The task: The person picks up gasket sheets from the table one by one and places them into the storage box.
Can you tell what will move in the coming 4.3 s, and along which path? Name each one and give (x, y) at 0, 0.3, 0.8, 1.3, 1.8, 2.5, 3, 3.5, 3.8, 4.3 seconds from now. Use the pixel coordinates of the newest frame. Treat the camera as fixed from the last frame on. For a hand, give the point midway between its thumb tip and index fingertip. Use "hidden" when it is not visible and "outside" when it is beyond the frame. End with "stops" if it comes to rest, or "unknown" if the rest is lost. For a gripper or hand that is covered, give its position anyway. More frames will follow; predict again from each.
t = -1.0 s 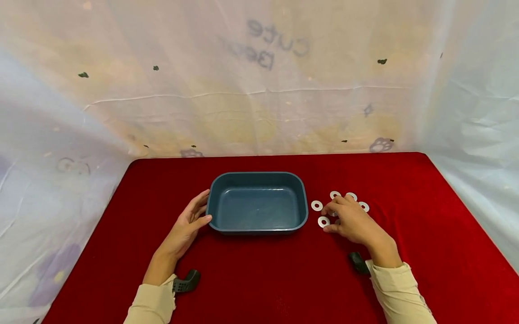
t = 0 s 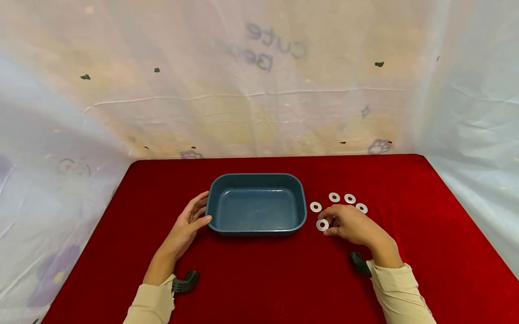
silver ring gasket: (322, 225) (323, 224) (323, 218) (324, 216) (325, 214) stops
right hand: (321, 229) (321, 227) (321, 223) (322, 219) stops

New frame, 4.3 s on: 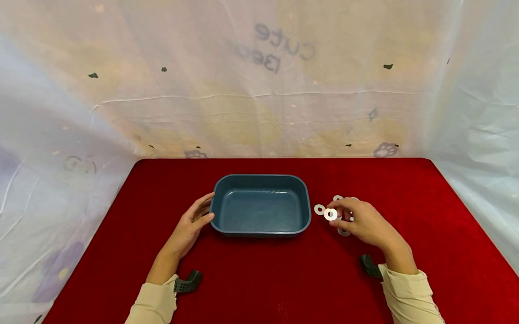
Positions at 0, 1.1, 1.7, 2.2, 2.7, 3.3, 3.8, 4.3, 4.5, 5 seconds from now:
silver ring gasket: (330, 214) (333, 210) (331, 207) (331, 206) (323, 209) (306, 214) (296, 221) stops
right hand: (327, 219) (330, 213) (328, 211) (328, 210) (319, 212) (304, 217) (313, 210) (322, 206) (321, 209) unknown

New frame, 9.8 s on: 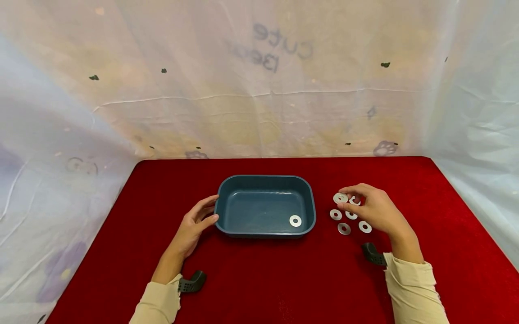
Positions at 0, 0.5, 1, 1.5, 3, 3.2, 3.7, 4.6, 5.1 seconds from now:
silver ring gasket: (341, 198) (343, 195) (344, 194) (346, 194) (349, 191) (350, 192) (350, 191) (344, 193) (335, 194)

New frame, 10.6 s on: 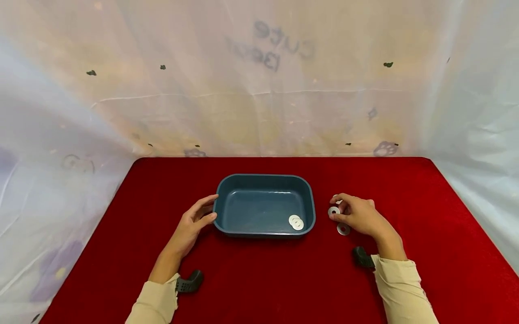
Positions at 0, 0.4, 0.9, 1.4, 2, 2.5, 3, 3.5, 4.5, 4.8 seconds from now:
silver ring gasket: (334, 212) (334, 211) (334, 212) (333, 211) (334, 207) (335, 204) (336, 202) (337, 201) (341, 197) (342, 196)
right hand: (330, 212) (330, 214) (328, 214) (328, 214) (329, 210) (330, 207) (331, 206) (331, 204) (335, 199) (335, 199)

